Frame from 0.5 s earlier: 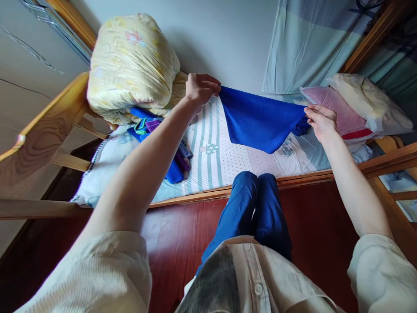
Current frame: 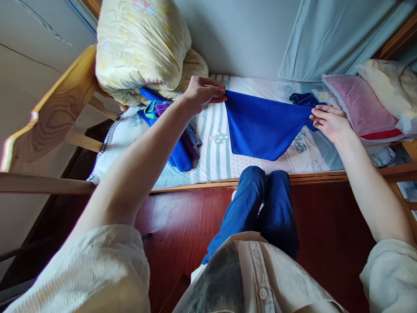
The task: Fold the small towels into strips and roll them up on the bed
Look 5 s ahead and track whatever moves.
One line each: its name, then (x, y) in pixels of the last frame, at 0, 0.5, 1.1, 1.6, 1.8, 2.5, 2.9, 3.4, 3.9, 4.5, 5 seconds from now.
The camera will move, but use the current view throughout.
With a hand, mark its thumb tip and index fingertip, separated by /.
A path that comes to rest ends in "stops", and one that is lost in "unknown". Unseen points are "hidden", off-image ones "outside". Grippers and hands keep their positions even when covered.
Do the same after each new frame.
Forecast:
blue small towel: (264, 124) (249, 103) (244, 146) (245, 146) (245, 146) (244, 150) (243, 150) (243, 154) (243, 154) (242, 152) (243, 149)
left hand: (224, 93)/(223, 88) (217, 89)/(212, 87) (224, 164)/(222, 163) (222, 166)/(220, 165) (223, 169)/(221, 166) (225, 165)/(219, 164) (223, 151)/(217, 149) (224, 133)/(219, 129) (223, 129)/(218, 126) (223, 124)/(220, 122) (233, 136)/(230, 129)
right hand: (310, 107)/(316, 107) (285, 101)/(287, 106) (261, 165)/(266, 164) (264, 167)/(270, 166) (263, 167)/(269, 166) (260, 166)/(269, 165) (258, 153)/(267, 152) (257, 135)/(264, 135) (259, 132)/(264, 132) (261, 127)/(263, 129) (252, 137)/(253, 130)

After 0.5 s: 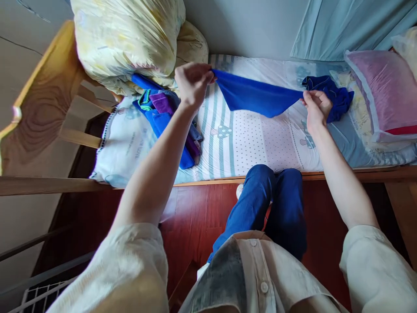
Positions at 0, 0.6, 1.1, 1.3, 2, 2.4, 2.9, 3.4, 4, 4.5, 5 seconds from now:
blue small towel: (257, 94) (250, 141) (250, 141) (250, 141) (249, 146) (249, 146) (248, 149) (248, 149) (247, 147) (249, 144) (248, 141)
left hand: (217, 76)/(211, 74) (228, 161)/(226, 159) (226, 164)/(224, 162) (227, 166)/(225, 163) (229, 163)/(223, 161) (227, 147)/(221, 144) (228, 126)/(222, 122) (227, 122)/(221, 119) (227, 115)/(223, 113) (238, 130)/(234, 122) (244, 139)/(241, 130)
right hand: (300, 91)/(302, 97) (267, 162)/(273, 162) (271, 165)/(277, 164) (270, 165)/(276, 164) (266, 163)/(276, 163) (265, 149)/(275, 148) (264, 128)/(272, 129) (266, 125)/(272, 125) (268, 119)/(271, 121) (258, 131)/(259, 123) (258, 138)/(262, 130)

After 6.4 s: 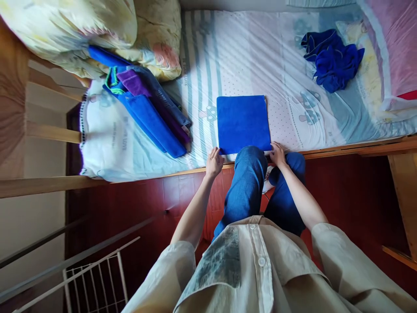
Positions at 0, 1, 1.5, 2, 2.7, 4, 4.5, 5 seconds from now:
left hand: (222, 157)/(221, 147) (220, 149)/(224, 146) (222, 140)/(220, 144) (221, 140)/(219, 145) (221, 139)/(218, 145) (218, 141)/(218, 148) stops
right hand: (270, 151)/(268, 143) (270, 147)/(263, 144) (265, 135)/(265, 135) (264, 145)/(265, 140) (265, 135)/(270, 140) (268, 138)/(268, 146) stops

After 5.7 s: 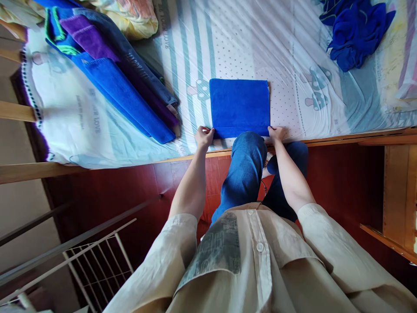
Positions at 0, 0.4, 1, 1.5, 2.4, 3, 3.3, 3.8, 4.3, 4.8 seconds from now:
left hand: (213, 129)/(208, 131) (213, 128)/(208, 131) (221, 140)/(225, 129) (219, 136)/(224, 130) (216, 131)/(220, 125) (215, 122)/(212, 124) (213, 126)/(212, 128) stops
right hand: (268, 127)/(267, 130) (267, 127)/(269, 128) (261, 136)/(258, 128) (264, 135)/(258, 128) (267, 130)/(262, 125) (265, 120)/(271, 127) stops

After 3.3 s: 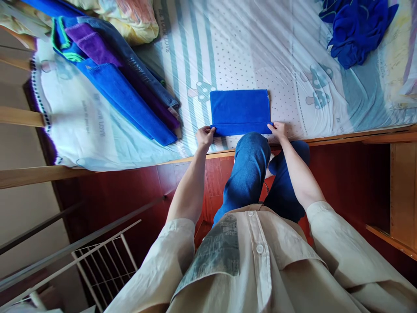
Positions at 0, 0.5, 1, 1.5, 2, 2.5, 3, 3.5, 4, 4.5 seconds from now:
left hand: (214, 126)/(212, 129) (214, 128)/(212, 130) (214, 128)/(212, 130) (214, 128)/(212, 130) (216, 130)/(212, 121) (221, 135)/(223, 122) (217, 136)/(224, 125) (217, 130)/(217, 127) (215, 127)/(213, 129) (213, 127)/(213, 131)
right hand: (265, 123)/(274, 128) (267, 124)/(274, 129) (265, 123)/(274, 128) (265, 122)/(274, 128) (269, 125)/(269, 119) (264, 132)/(259, 122) (266, 132)/(259, 125) (265, 126)/(266, 124) (266, 119)/(273, 126) (266, 118)/(273, 126)

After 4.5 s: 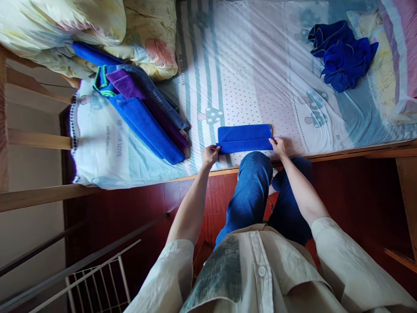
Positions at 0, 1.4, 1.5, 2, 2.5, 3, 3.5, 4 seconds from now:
left hand: (219, 146)/(218, 149) (229, 156)/(228, 143) (228, 155)/(228, 142) (221, 150)/(228, 142) (221, 148)/(219, 145) (217, 144)/(217, 147) (218, 145)/(217, 148) (218, 151)/(213, 153)
right hand: (268, 137)/(275, 144) (266, 150)/(263, 140) (266, 151)/(261, 140) (271, 146)/(263, 138) (266, 142)/(269, 142) (265, 136)/(272, 144) (265, 137)/(270, 142) (264, 138)/(262, 133)

